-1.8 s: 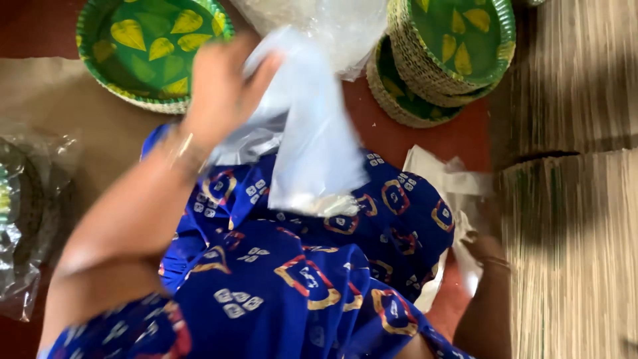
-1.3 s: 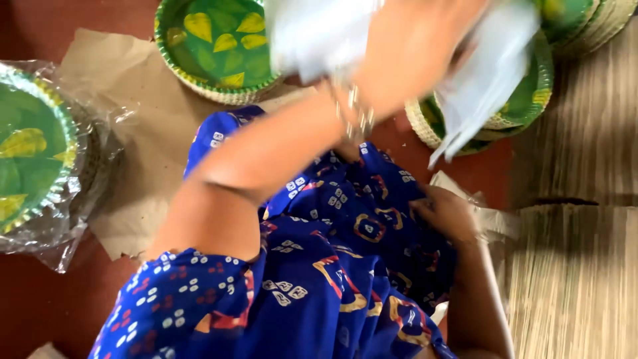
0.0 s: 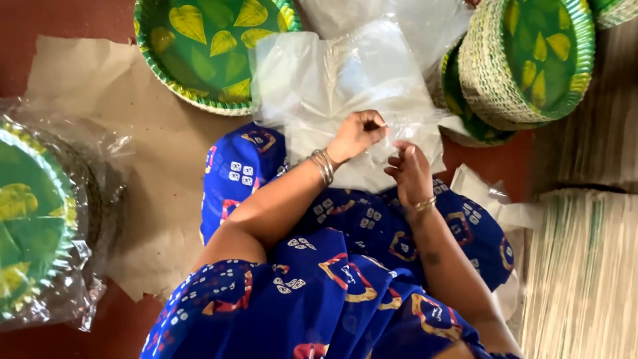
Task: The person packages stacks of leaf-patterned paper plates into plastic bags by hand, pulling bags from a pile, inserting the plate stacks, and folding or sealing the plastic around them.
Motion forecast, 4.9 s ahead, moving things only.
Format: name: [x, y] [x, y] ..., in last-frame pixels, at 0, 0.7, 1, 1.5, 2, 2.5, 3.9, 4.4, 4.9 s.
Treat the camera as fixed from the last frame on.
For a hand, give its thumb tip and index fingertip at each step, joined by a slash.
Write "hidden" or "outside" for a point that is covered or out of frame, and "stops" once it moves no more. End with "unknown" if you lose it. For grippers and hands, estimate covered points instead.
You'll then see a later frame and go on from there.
clear plastic bag: [364, 115] [374, 112] [371, 106] [379, 115] [383, 127] [394, 106] [386, 92] [370, 77] [381, 77]
stack of green leaf-patterned plates: [528, 58] [528, 58] [528, 58] [528, 58] [528, 58] [544, 43] [403, 196] [408, 183] [399, 180]
left hand: [386, 131]/[384, 131] [377, 103]/[376, 102] [377, 140]/[381, 139] [357, 90]/[360, 78] [375, 128]/[381, 101] [385, 118]/[392, 95] [360, 96]/[365, 94] [372, 124]/[382, 94] [358, 118]/[367, 93]
right hand: [404, 149]/[395, 147] [431, 175]/[434, 171] [380, 166]/[384, 148] [370, 194]/[374, 147] [450, 151]/[438, 150] [548, 95]/[521, 104] [481, 216]/[469, 211] [439, 158]/[462, 116] [442, 104]/[440, 104]

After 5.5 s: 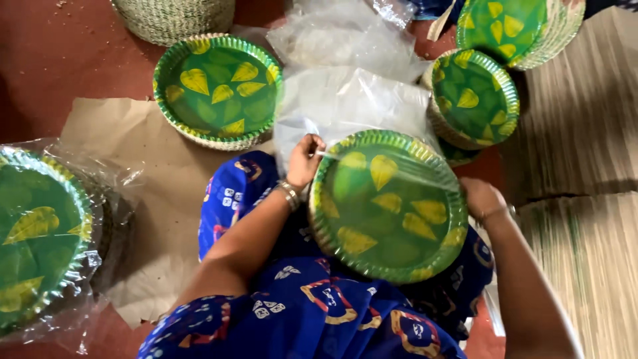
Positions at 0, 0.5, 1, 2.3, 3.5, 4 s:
clear plastic bag: [379, 145] [406, 187] [406, 214] hidden [95, 187] [95, 187]
stack of green leaf-patterned plates: [389, 206] [408, 217] [392, 222] hidden [98, 235] [98, 235]
clear plastic bag: hidden hidden hidden [337, 173] [367, 187] [399, 144]
left hand: [324, 149]/[321, 145] [322, 228]/[320, 218] [287, 181]/[292, 168] unknown
right hand: [463, 192]/[458, 186] [493, 228]/[489, 209] [540, 216]/[537, 220] [374, 204]/[371, 195] [356, 198]/[352, 193] [434, 228]/[428, 211]

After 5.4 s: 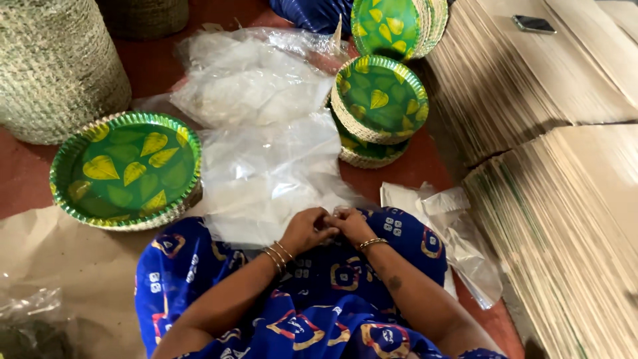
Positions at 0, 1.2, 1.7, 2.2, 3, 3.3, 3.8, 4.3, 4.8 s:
clear plastic bag: [284, 184] [293, 183] [287, 183] [289, 168] [292, 170] [299, 146] [299, 143] [300, 142] [319, 143]
stack of green leaf-patterned plates: [380, 100] [380, 100] [380, 100] [406, 84] [414, 129] [371, 229] [346, 219] [343, 212] [339, 209]
left hand: [336, 232]/[325, 222] [295, 191]/[301, 184] [294, 178]/[286, 158] [303, 181]/[300, 162] [308, 178]/[308, 163] [316, 172]/[316, 165] [299, 172]/[299, 158] [289, 173]/[295, 161] [265, 176]/[263, 174]
right hand: [327, 219]/[331, 223] [338, 246]/[325, 205] [348, 218]/[341, 201] [421, 116]/[409, 119] [467, 180]/[455, 170] [454, 237]/[439, 237] [377, 184]/[383, 147] [349, 134]/[350, 134] [392, 176]/[386, 169]

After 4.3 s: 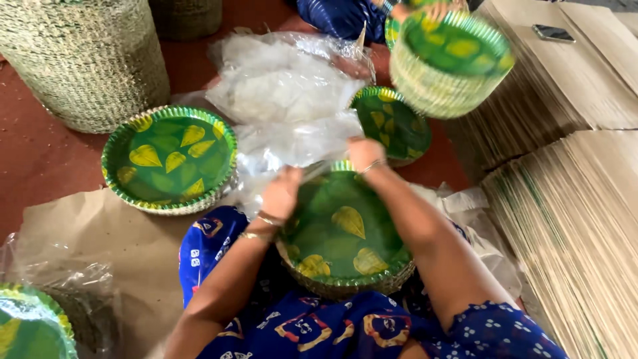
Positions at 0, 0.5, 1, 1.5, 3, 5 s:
clear plastic bag: [304, 155] [324, 155] [325, 161] [331, 171] [308, 222] outside
stack of green leaf-patterned plates: [345, 227] [341, 224] [338, 225] [337, 233] [307, 218] outside
left hand: [292, 185]/[298, 173] [267, 186]/[265, 185] [262, 206]/[258, 205] [258, 220]/[253, 218] [210, 286]/[210, 279] [11, 299]/outside
right hand: [354, 148]/[355, 148] [396, 192]/[390, 184] [407, 178]/[408, 174] [402, 186]/[400, 191] [411, 237]/[412, 235] [340, 212]/[342, 208]

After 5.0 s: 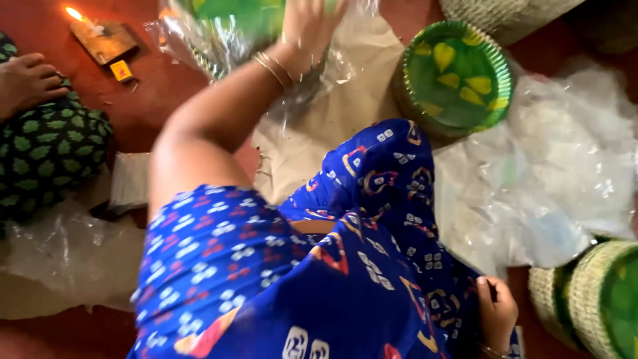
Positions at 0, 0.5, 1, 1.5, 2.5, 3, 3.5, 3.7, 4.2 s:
clear plastic bag: [229, 30] [300, 57] stops
stack of green leaf-patterned plates: [234, 18] [341, 60] [341, 60] [341, 60] [341, 60] [341, 60] [341, 60] hidden hidden
clear plastic bag: hidden hidden [479, 211] [508, 234] [527, 226] [513, 232] [540, 234] [540, 240] [551, 234]
stack of green leaf-patterned plates: [608, 299] [608, 299] [608, 299] [608, 299] [608, 299] [608, 299] [608, 299] outside outside
left hand: [321, 26]/outside [420, 155]/[446, 124] [451, 252]/[458, 253] [509, 256]/[502, 254] [517, 261]/[529, 261] [524, 186]/[549, 167] [523, 237]/[575, 227] [519, 248]/[569, 240] [523, 246]/[565, 238]
right hand: [482, 280]/[484, 280] [432, 276]/[438, 270] [431, 282]/[437, 275] [492, 270]/[482, 266] [477, 285]/[478, 276] [430, 263]/[479, 244] outside/[574, 344] outside outside

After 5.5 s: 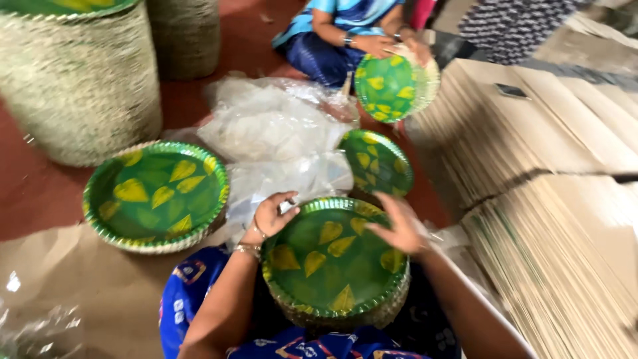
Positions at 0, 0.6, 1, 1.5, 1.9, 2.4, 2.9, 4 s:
clear plastic bag: [299, 184] [288, 171] [283, 171] [282, 170] [288, 170] [302, 167] [307, 180] [353, 211]
stack of green leaf-patterned plates: [336, 261] [318, 241] [322, 239] [319, 240] [319, 240] [305, 237] [321, 231] [344, 218]
left hand: [296, 210]/[294, 193] [298, 213]/[304, 195] [301, 218]/[307, 198] [288, 202]/[293, 193] [270, 200]/[266, 192] [242, 200]/[242, 200] [256, 264]/[241, 252] [293, 276]/[285, 244]
right hand: [369, 228]/[379, 192] [303, 197]/[305, 189] [308, 173]/[305, 171] [301, 201]/[294, 182] [337, 171]/[337, 168] [358, 192]/[357, 195] [395, 198]/[391, 190] [410, 220]/[402, 216]

